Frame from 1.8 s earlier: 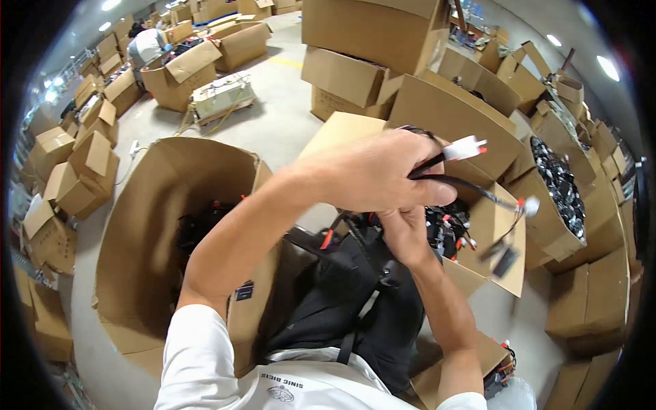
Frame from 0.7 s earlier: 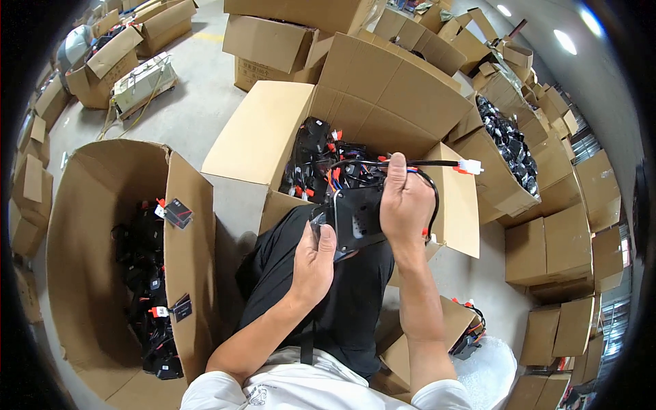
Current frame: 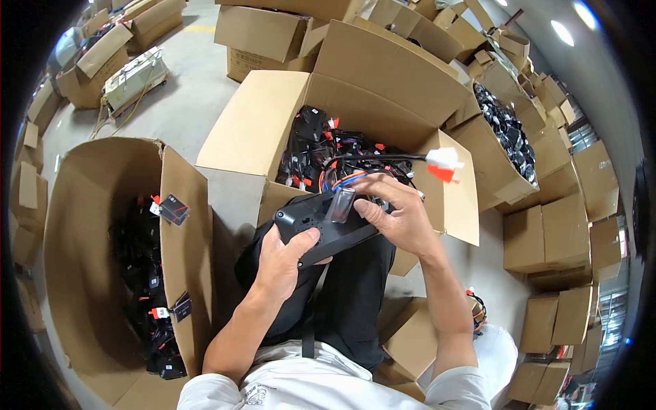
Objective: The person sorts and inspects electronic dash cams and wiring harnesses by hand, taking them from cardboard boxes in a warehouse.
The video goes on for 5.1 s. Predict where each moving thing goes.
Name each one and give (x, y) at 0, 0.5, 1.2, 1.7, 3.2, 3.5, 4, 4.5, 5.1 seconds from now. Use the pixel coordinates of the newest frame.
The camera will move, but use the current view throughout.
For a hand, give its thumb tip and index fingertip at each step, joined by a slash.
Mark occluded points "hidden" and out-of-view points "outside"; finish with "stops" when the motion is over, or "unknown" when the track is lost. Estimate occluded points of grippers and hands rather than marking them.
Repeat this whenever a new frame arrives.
black dash cam with wiring harness: (326, 225) (336, 219) (335, 218) (380, 196) (334, 133) hidden hidden hidden (347, 127)
black dash cam with wiring harness: hidden hidden hidden hidden hidden hidden (178, 338) (179, 352) (162, 346)
left hand: (314, 230)/(318, 214) (317, 232)/(325, 208) (315, 222)/(315, 218) (256, 146)/(300, 146) (276, 83)/(274, 68) (108, 204)/(105, 202) (171, 354)/(156, 337) (161, 347)/(168, 363) (170, 368)/(164, 352)
right hand: (362, 205)/(361, 187) (400, 177)/(366, 179) (389, 178)/(385, 167) (398, 210)/(384, 189) (343, 137)/(342, 143) (363, 172)/(364, 172) (397, 193)/(397, 193) (393, 192)/(393, 192) (386, 195)/(387, 196)

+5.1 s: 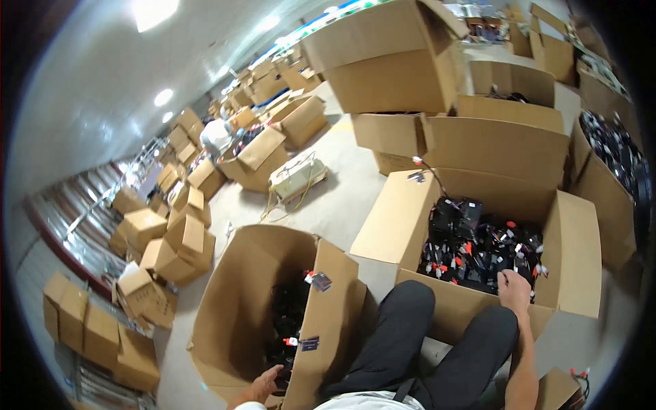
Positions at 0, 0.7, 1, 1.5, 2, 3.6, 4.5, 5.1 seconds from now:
black dash cam with wiring harness: (281, 377) (144, 238) (180, 192) (451, 240) (452, 271) (496, 236) (485, 217) (483, 221)
left hand: (278, 393)/(280, 382) (139, 256)/(144, 248) (163, 215)/(175, 200) (425, 279)/(428, 255) (412, 287)/(419, 261) (467, 343)/(476, 330) (447, 232)/(442, 224) (440, 249)/(443, 230)
right hand: (501, 275)/(504, 275) (493, 279)/(495, 278) (494, 271)/(490, 278) (479, 254)/(481, 239) (512, 267)/(515, 256) (539, 238)/(535, 231) (489, 227)/(488, 233) (484, 227)/(489, 232)

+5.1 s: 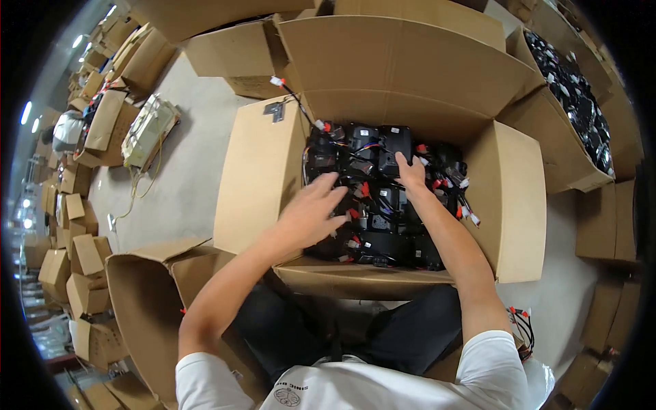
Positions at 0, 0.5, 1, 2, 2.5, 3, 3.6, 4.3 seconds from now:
black dash cam with wiring harness: (395, 150) hidden hidden hidden hidden (382, 225) stops
black dash cam with wiring harness: hidden hidden (228, 338) (182, 339) (69, 284) (149, 256) (292, 312) (318, 264)
black dash cam with wiring harness: hidden hidden hidden hidden (118, 351) (235, 301) (280, 361) hidden
left hand: (338, 218)/(338, 187) (166, 336)/(163, 329) (229, 345)/(217, 334) (166, 351)/(165, 336) (46, 324)/(47, 301) (72, 310)/(80, 276) (220, 276)/(244, 267) (277, 286)/(277, 250)
right hand: (397, 151)/(403, 153) (440, 145)/(443, 162) (461, 228)/(461, 220) (436, 228)/(437, 231) (277, 309)/(272, 270) (250, 320)/(247, 304) (294, 371)/(277, 355) (388, 276)/(360, 262)

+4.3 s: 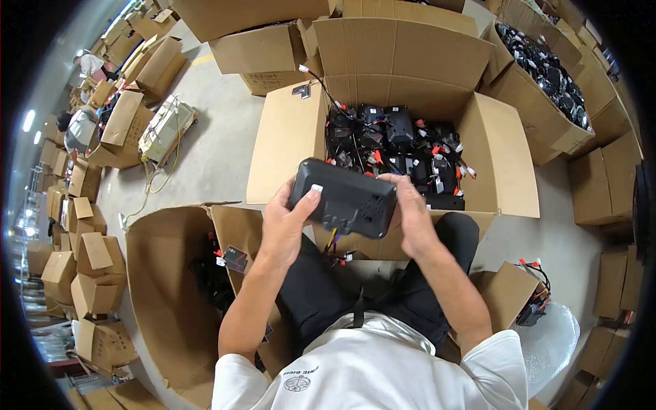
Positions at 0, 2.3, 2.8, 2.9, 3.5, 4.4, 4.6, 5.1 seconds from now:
black dash cam with wiring harness: (343, 199) (405, 140) hidden hidden hidden hidden hidden hidden
black dash cam with wiring harness: hidden hidden hidden hidden (218, 285) (209, 277) (185, 283) (206, 260)
black dash cam with wiring harness: hidden hidden hidden hidden hidden (228, 299) (205, 314) (217, 303)
left hand: (318, 193)/(312, 176) (214, 214)/(204, 201) (217, 322)/(216, 322) (220, 319)/(219, 319) (210, 286)/(217, 294) (208, 287)/(213, 288) (186, 299)/(188, 292) (199, 277)/(195, 258)
right hand: (406, 174)/(381, 176) (424, 130)/(428, 147) (446, 176)/(450, 177) (448, 178)/(453, 179) (456, 173)/(461, 178) (459, 176)/(463, 182) (444, 174)/(446, 180) (188, 265)/(184, 244)

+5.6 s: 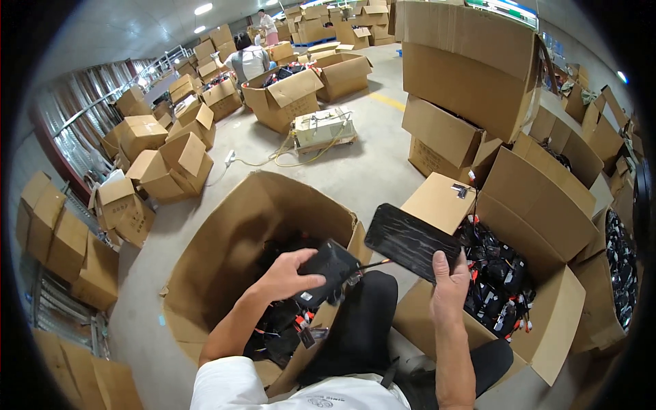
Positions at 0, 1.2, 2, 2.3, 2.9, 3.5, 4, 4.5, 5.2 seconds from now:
black dash cam with wiring harness: (412, 242) (429, 289) (537, 260) (519, 296) (528, 293) (530, 299) hidden hidden hidden
left hand: (326, 284)/(328, 260) (411, 274)/(408, 244) (415, 334)/(418, 322) (434, 304)/(438, 300) (452, 261)/(457, 242) (406, 278)/(404, 274) (389, 295)/(391, 288) (250, 298)/(247, 302) (283, 287)/(283, 301)
right hand: (441, 251)/(440, 238) (461, 290)/(459, 277) (553, 306)/(550, 283) (521, 306)/(517, 303) (528, 291)/(537, 301) (535, 302)/(517, 305) (529, 290)/(520, 306) (518, 327)/(518, 335) (526, 326)/(526, 334)

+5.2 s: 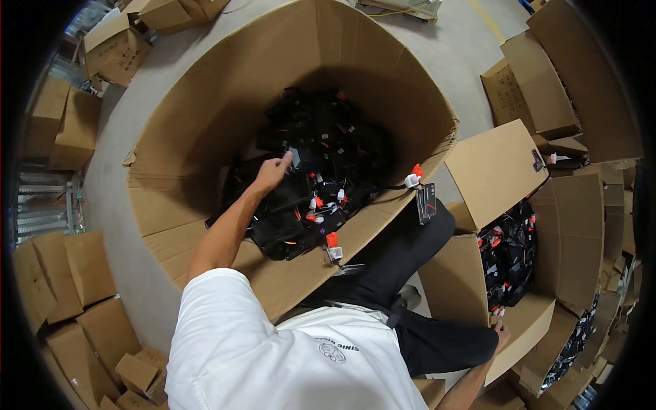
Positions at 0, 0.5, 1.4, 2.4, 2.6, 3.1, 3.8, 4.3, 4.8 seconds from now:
black dash cam with wiring harness: hidden hidden (320, 186) (326, 167) (335, 154) (378, 98) (521, 253) (468, 270) (464, 278)
left hand: (292, 155)/(285, 170) (307, 205)/(295, 190) (307, 149)/(298, 159) (321, 145)/(315, 150) (322, 138)/(314, 142) (365, 97)/(361, 75) (596, 207)/(590, 179) (532, 220)/(527, 194) (489, 262)/(509, 218)
right hand: (501, 319)/(496, 324) (500, 317)/(494, 324) (499, 322)/(495, 325) (501, 318)/(495, 322) (500, 316)/(494, 320) (524, 267)/(524, 259) (526, 229)/(503, 222) (459, 257)/(448, 249) (487, 281)/(473, 259)

